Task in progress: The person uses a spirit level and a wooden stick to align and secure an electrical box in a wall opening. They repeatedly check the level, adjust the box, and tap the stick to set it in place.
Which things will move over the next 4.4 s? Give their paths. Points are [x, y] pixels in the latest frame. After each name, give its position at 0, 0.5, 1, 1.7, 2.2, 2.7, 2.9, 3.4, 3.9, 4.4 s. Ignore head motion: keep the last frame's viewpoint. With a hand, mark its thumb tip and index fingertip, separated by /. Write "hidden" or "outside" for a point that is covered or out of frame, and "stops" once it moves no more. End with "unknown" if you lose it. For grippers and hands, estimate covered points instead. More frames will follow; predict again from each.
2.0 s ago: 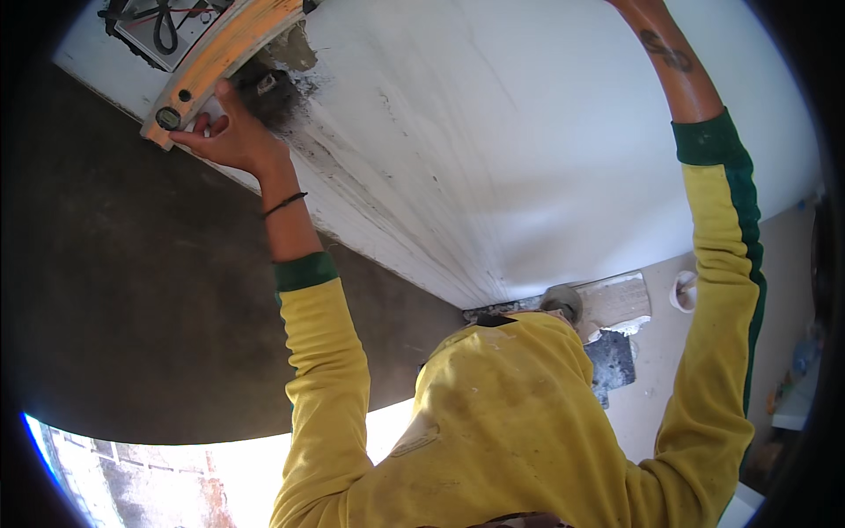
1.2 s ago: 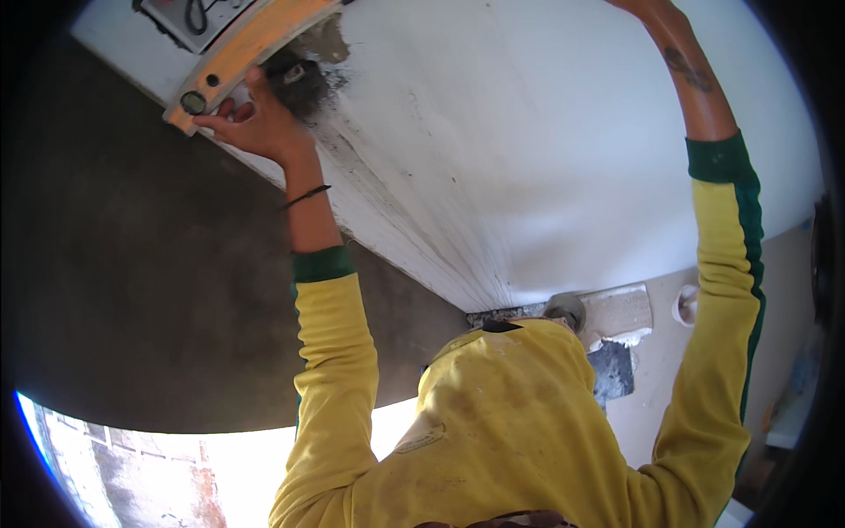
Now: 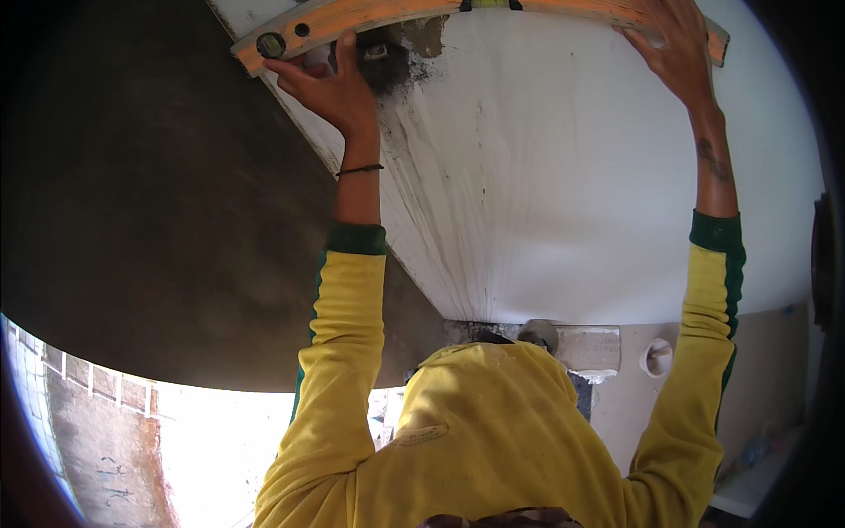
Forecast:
orange spirit level: [475, 3] [364, 14] [385, 10] outside outside outside [420, 5] outside outside outside
left hand: [354, 33]/[268, 58] [351, 32]/[262, 59] [343, 32]/[270, 50] [353, 31]/[266, 61] [352, 33]/[267, 58] [375, 23]/[261, 58] [364, 33]/[254, 69] [372, 33]/[263, 69] [388, 34]/[272, 66] outside
right hand: [623, 26]/outside [614, 21]/outside [617, 25]/outside [625, 29]/outside [618, 31]/outside [622, 23]/outside [604, 23]/outside [609, 25]/outside [415, 27]/outside [414, 27]/outside

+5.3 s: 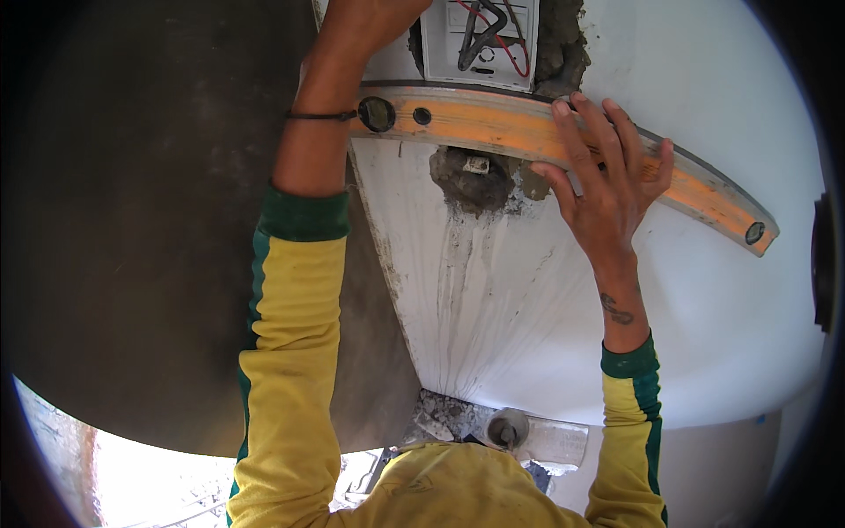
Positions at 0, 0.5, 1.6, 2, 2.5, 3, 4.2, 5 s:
orange spirit level: [581, 140] [578, 143] [555, 305] [514, 371] [516, 382] [496, 417] [491, 450] [480, 463]
left hand: outside outside [432, 367]/[402, 351] [524, 418]/[510, 397] [501, 415]/[490, 398] [478, 439]/[472, 428] [391, 496]/[398, 494] [405, 502]/[404, 498]
right hand: [534, 161]/[558, 108] [532, 162]/[554, 110] [578, 345]/[608, 305] [509, 405]/[536, 373] [509, 416]/[517, 389] [501, 426]/[506, 414] [485, 458]/[488, 442] [490, 464]/[483, 448]

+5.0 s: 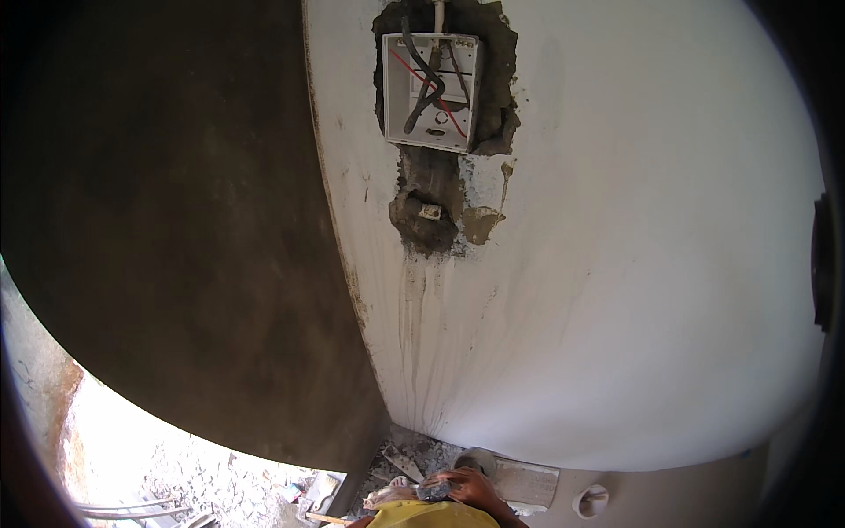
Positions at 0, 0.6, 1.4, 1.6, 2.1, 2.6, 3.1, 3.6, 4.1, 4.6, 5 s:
orange spirit level: [434, 490] [440, 489] [437, 487] [430, 485] [428, 484] [429, 484] [427, 482] [432, 478] [455, 478] [453, 475] [438, 465]
left hand: [357, 519]/[357, 515] [381, 527]/[379, 523] outside outside outside/[366, 527] [395, 208]/[423, 161] [421, 149]/[453, 125] [423, 227]/[429, 219] [376, 491]/[363, 482] [380, 496]/[384, 493] [392, 517]/[392, 513]
right hand: [444, 492]/[438, 476] [442, 493]/[447, 478] [438, 492]/[442, 476] [436, 491]/[437, 477] [437, 490]/[438, 477] [434, 492]/[438, 477] [437, 490]/[440, 478] [439, 488]/[442, 475] [453, 485]/[460, 471] [455, 479]/[457, 464] [446, 471]/[447, 458]

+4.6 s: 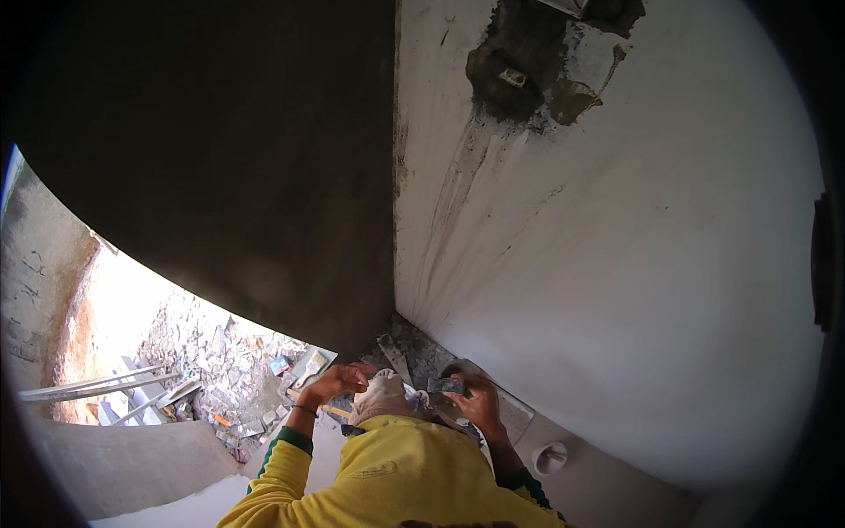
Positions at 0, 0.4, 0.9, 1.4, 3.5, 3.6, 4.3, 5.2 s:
orange spirit level: [446, 387] [433, 371] [433, 367] [376, 419] [229, 458] [230, 459] [235, 464] [221, 462]
left hand: [365, 389]/[369, 387] [369, 414]/[371, 409] [341, 424]/[337, 425] [333, 455]/[356, 415] [219, 469]/[219, 471] [220, 469]/[219, 471] [226, 485]/[224, 485] [242, 462]/[244, 459]
right hand: [446, 392]/[454, 376] [440, 381]/[446, 367] [444, 372]/[451, 366] [381, 435]/[375, 419] outside outside [287, 523]/[297, 518] outside

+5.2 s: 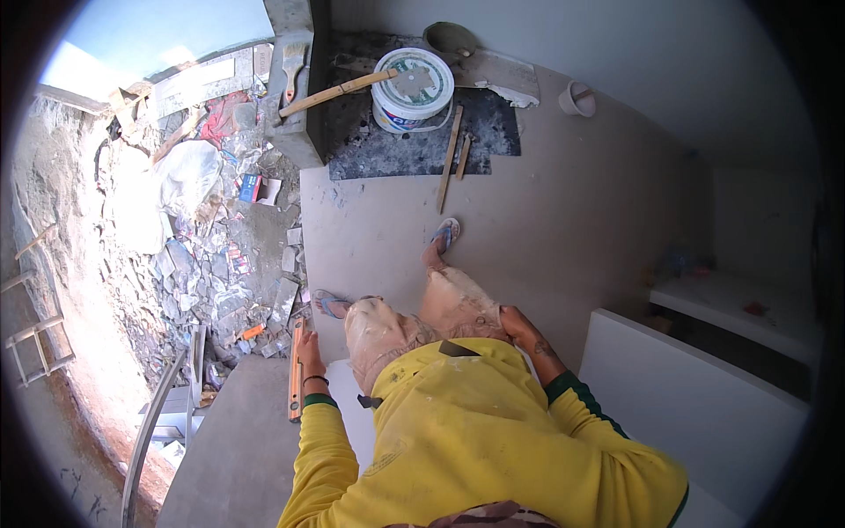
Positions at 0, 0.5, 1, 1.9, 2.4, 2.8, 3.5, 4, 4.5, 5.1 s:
long flat wooden stick: [450, 158] [450, 158] [458, 163] [557, 27] outside outside outside [597, 46] [596, 85] outside
left hand: [315, 334]/[314, 331] [405, 315]/[388, 321] [383, 305]/[372, 312] [585, 62]/[571, 47] outside [440, 55]/[433, 57] [418, 122]/[404, 126] [413, 171]/[408, 172] [446, 64]/[445, 80] unknown
right hand: [493, 310]/[492, 311] [457, 210]/[457, 213] [456, 195]/[452, 196] [601, 142]/[616, 139] [566, 67]/[583, 53] [524, 27]/[537, 22] [530, 28]/[535, 26] [578, 77]/[583, 79] [583, 115]/[592, 116] outside

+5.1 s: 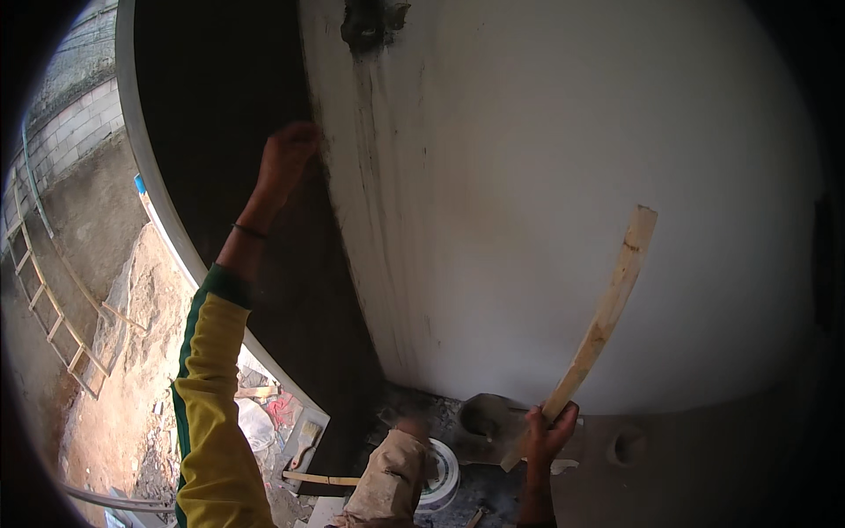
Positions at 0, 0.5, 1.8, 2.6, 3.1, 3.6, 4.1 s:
long flat wooden stick: [597, 338] [616, 148] [425, 35] [369, 6] [375, 0] stops
left hand: [313, 145]/[319, 130] [339, 86]/[368, 65] outside outside outside outside outside
right hand: [532, 414]/[553, 406] [544, 240]/[569, 228] [402, 81]/[427, 61] [357, 28]/[381, 4] [365, 30]/[386, 1] [368, 28]/outside [366, 25]/outside

